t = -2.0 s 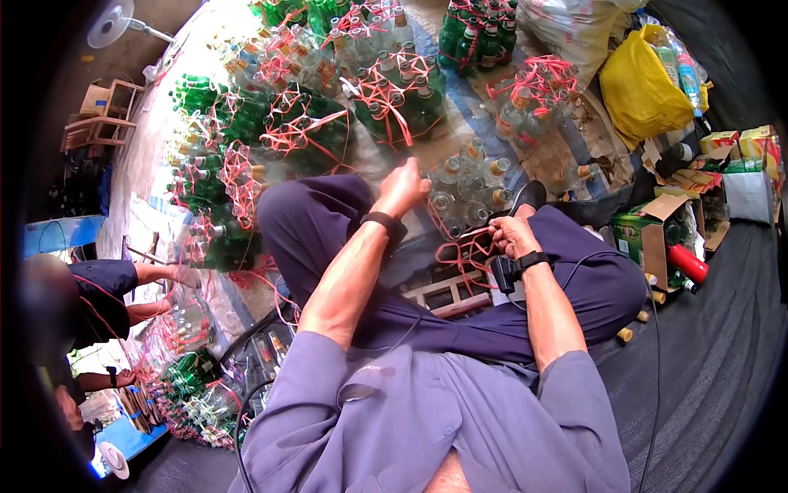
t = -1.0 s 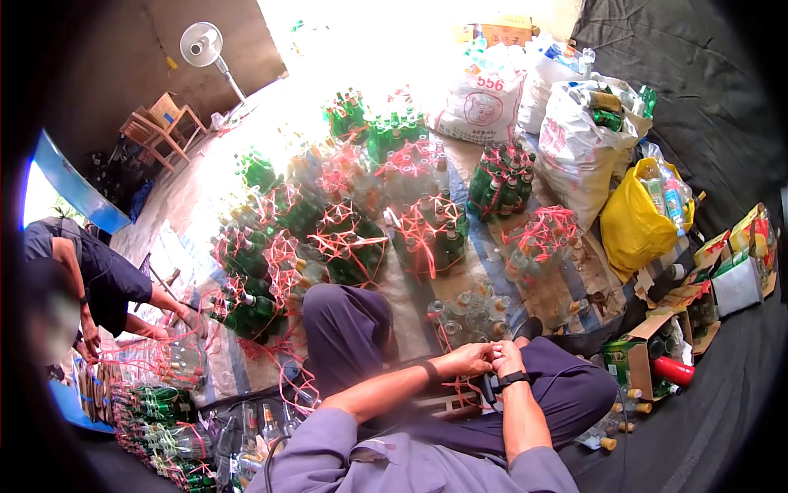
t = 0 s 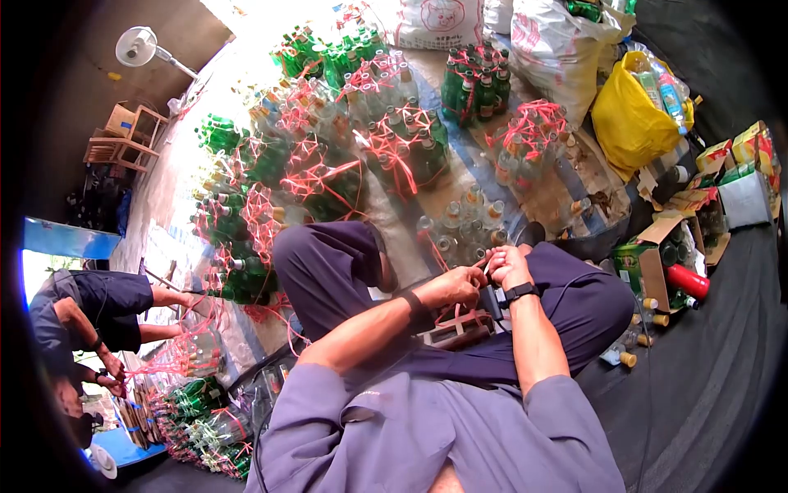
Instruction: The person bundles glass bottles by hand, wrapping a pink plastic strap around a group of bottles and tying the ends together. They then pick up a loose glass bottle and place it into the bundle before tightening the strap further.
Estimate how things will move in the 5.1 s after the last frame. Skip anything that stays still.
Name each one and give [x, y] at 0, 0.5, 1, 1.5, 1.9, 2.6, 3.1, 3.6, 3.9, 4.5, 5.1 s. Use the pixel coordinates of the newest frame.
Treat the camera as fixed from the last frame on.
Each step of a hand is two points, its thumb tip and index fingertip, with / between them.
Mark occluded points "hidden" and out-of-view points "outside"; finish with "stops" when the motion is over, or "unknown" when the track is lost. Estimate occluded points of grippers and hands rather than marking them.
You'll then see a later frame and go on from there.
pink plastic strap: [474, 274] [462, 243] [470, 227] [498, 202] [497, 201] [449, 193] [436, 250] [440, 259] [439, 256] [437, 259] [451, 271]
left hand: [481, 294]/[485, 285] [423, 226]/[430, 216] [425, 203]/[423, 204] [472, 179]/[469, 180] [467, 177]/[462, 178] [418, 204]/[419, 209] [418, 257]/[418, 258] [434, 288]/[429, 279] [436, 288]/[434, 286] [449, 309]/[443, 308] [443, 264]/[439, 272]
right hand: [493, 246]/[493, 248] [506, 241]/[503, 244] [514, 241]/[513, 243] [526, 234]/[523, 231] [523, 225]/[519, 223] [515, 225]/[513, 226] [515, 228]/[512, 233] [487, 261]/[482, 259] [465, 268]/[465, 269] [450, 274]/[446, 277] [442, 273]/[436, 282]

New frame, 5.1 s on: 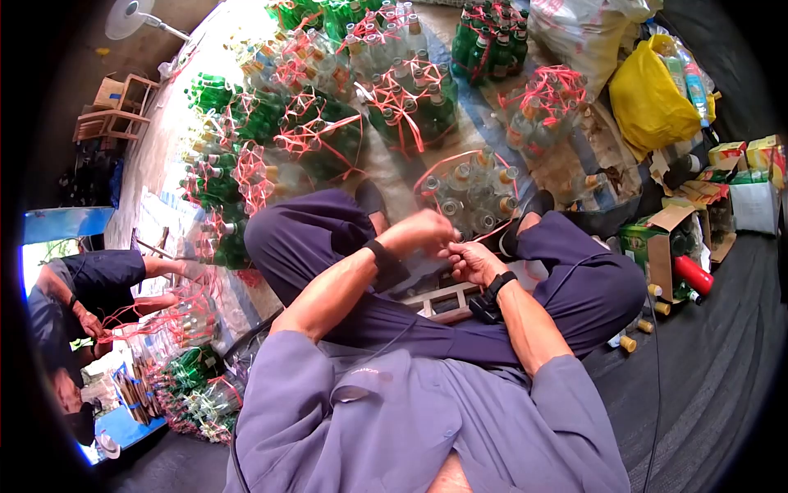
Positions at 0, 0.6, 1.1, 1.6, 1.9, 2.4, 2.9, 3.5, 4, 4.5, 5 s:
pink plastic strap: [459, 239] [441, 225] [445, 229] [440, 225] [442, 223] [441, 228] [444, 231] [448, 236] [447, 235] [446, 233] [439, 233]
left hand: [452, 232]/[447, 240] [419, 165]/[416, 168] [442, 165]/[443, 165] [418, 179]/[418, 184] [423, 200]/[428, 207] [419, 206]/[430, 213] [408, 209]/[431, 209] [434, 213]/[433, 208] [438, 206]/[441, 210] [435, 199]/[439, 205] [424, 183]/[426, 190]
right hand: [448, 240]/[442, 249] [449, 247]/[449, 255] [445, 244]/[447, 249] [444, 243]/[446, 249] [443, 237]/[443, 246] [423, 261]/[418, 260] [395, 265]/[376, 256] [392, 249]/[386, 252] [383, 255]/[372, 259] [386, 273]/[380, 273] [379, 306]/[380, 293]

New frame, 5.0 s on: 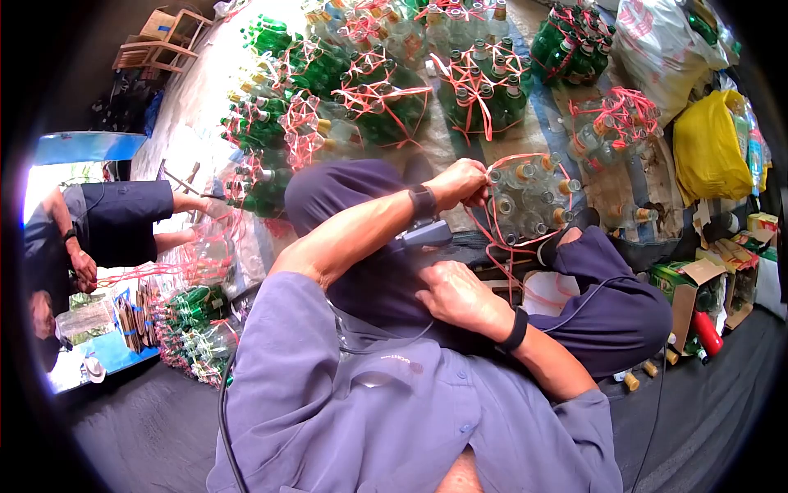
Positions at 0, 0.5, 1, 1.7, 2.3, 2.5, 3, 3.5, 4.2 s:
pink plastic strap: [492, 229] [494, 232] [518, 161] [495, 226] [496, 224] [495, 229] [491, 224] [488, 220] [493, 212]
left hand: [489, 175]/[490, 182] [487, 182]/[487, 189] [483, 193]/[484, 194] [478, 193]/[479, 199] [457, 184]/[461, 188] [451, 223]/[454, 226] [467, 261]/[464, 256] [469, 272]/[473, 267] [485, 186]/[487, 162]
right hand: [422, 294]/[425, 280] [347, 312]/[347, 307] [484, 230]/[483, 221] [542, 288]/[543, 283] [517, 247]/[514, 256] [528, 246]/[524, 248] [503, 243]/[497, 246] [491, 227]/[481, 231] [486, 232]/[480, 234]

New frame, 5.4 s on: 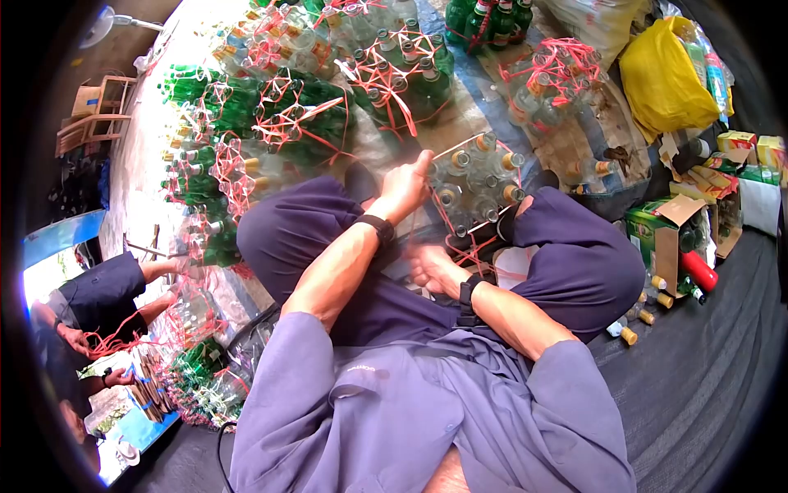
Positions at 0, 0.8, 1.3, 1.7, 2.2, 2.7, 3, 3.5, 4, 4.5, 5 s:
pink plastic strap: [445, 219] [447, 220] [446, 221] [447, 221] [448, 219] [447, 220] [451, 223] [451, 222] [450, 225] [449, 223] [452, 239]
left hand: [424, 173]/[430, 156] [426, 177]/[433, 160] [441, 167]/[433, 162] stops
right hand: [410, 245]/[406, 254] [408, 249]/[404, 257] [406, 250]/[404, 260] [404, 254]/[403, 265] [404, 261]/[401, 267] [411, 262]/[417, 267] [402, 265]/[406, 267] [409, 264]/[415, 268] [420, 261]/[429, 264] [439, 267]/[452, 263] [444, 194]/[458, 192]

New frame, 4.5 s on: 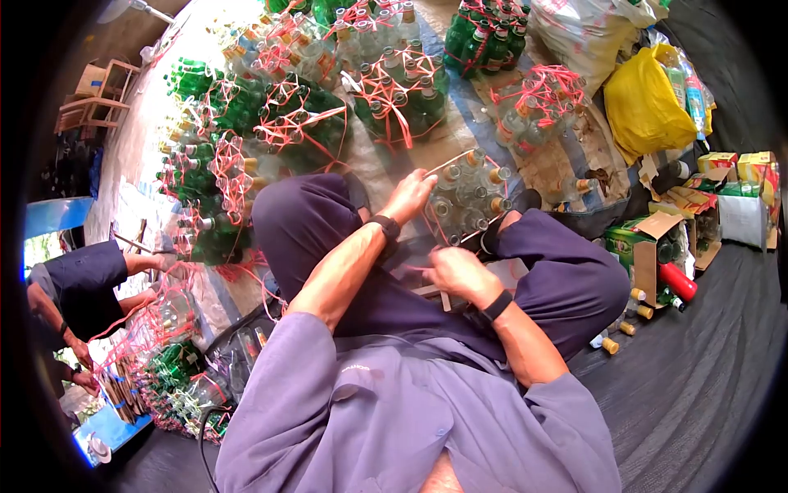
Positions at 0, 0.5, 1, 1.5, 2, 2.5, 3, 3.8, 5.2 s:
pink plastic strap: [438, 230] [441, 245] [439, 249] [438, 256] [440, 249] [440, 250] [440, 250] [439, 248] [440, 241]
right hand: [428, 269]/[440, 267] [435, 202]/[448, 202] [430, 206]/[443, 208] [421, 210]/[428, 215] [474, 167]/[489, 170] [492, 169]/[501, 174] [496, 169]/[502, 172] [504, 165]/[517, 168] [480, 189]/[484, 188]

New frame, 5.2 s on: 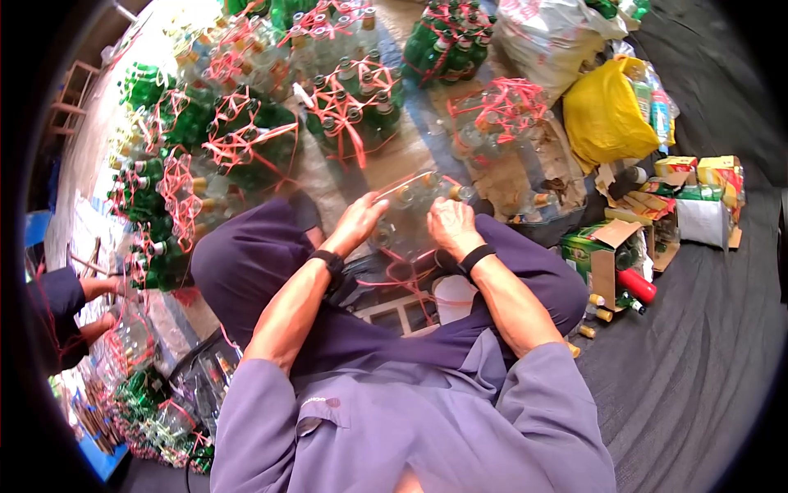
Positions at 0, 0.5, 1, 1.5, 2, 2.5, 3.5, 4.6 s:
clear gold-capped glass bottle: [529, 202] [529, 202] [535, 208] [536, 200] [544, 184] [455, 216] [403, 227] [396, 228]
bundle of clear glass bottles: [416, 213] [424, 213] [425, 214] [426, 214] [423, 214] [414, 232] [429, 205] [429, 210]
right hand: [437, 211]/[441, 209] [471, 182]/[481, 183] [545, 194]/[545, 195] [547, 192]/[548, 190] [602, 184]/[605, 188] [506, 210]/[520, 214] [413, 232]/[425, 225] [403, 229]/[408, 222]

